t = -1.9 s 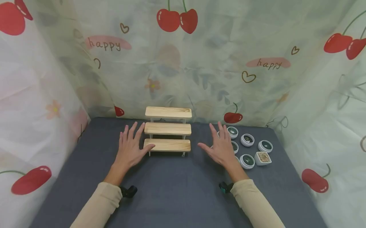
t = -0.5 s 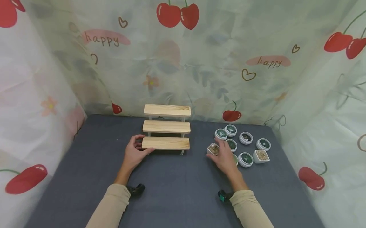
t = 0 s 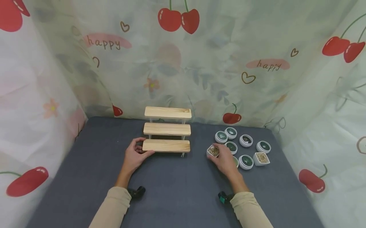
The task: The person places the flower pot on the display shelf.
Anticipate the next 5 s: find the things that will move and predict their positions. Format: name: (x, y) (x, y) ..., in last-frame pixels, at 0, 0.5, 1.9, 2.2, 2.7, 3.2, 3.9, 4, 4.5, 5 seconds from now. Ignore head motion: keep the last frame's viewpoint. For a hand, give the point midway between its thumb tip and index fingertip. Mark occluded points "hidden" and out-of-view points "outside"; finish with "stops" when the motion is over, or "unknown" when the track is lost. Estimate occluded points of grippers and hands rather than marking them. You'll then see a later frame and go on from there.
square white pot with brownish succulent: (212, 151) (209, 146) (170, 110) (161, 105) (153, 105) stops
right hand: (209, 148) (206, 143) (170, 109) (162, 105) (155, 104) (152, 104) (168, 110) (171, 112) (189, 118) (209, 127)

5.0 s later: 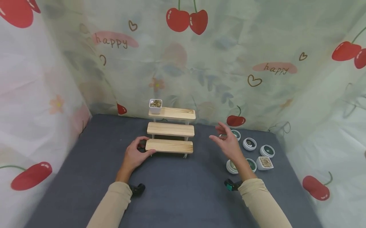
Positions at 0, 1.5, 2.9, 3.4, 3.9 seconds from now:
round white pot with light green succulent: (232, 167) (233, 166) (209, 135) (187, 114) (174, 106)
right hand: (213, 129) (229, 158) (206, 132) (186, 112) (174, 106)

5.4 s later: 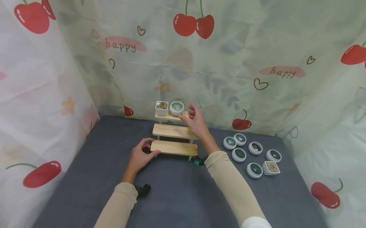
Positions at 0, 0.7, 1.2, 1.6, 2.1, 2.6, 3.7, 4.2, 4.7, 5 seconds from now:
round white pot with dark green succulent: (239, 155) (239, 155) (239, 155) (239, 155) (239, 154) (239, 154) (213, 125) (198, 113) (192, 110) (193, 109)
right hand: (186, 109) (209, 121) (232, 134) (235, 145) (235, 149) (235, 151) (212, 124) (198, 112) (193, 109) (193, 109)

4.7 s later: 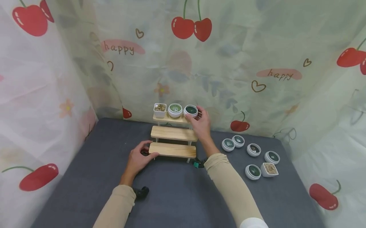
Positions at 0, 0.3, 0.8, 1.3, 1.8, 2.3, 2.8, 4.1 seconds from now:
right hand: (191, 111) (192, 110) (191, 111) (191, 111) (192, 111) (207, 118) (220, 131) (226, 142)

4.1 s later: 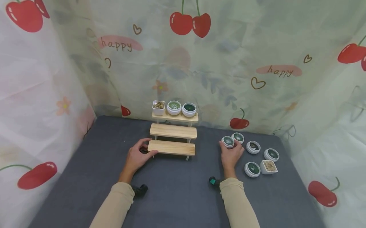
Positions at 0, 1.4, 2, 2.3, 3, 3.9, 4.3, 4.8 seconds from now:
round white pot with blue-green succulent: (228, 142) (209, 129) (179, 125) (167, 126) (158, 125) stops
right hand: (226, 140) (207, 127) (181, 125) (168, 126) (160, 124) (160, 125) (161, 125) (173, 128)

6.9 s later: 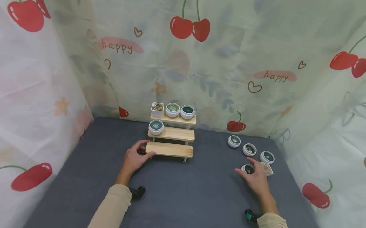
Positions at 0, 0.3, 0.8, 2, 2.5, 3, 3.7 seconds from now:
round white pot with green succulent: (248, 170) (248, 170) (247, 171) (233, 153) (220, 144) (197, 134) (177, 128)
right hand: (240, 162) (239, 164) (240, 165) (226, 150) (214, 141) (194, 133) (176, 128)

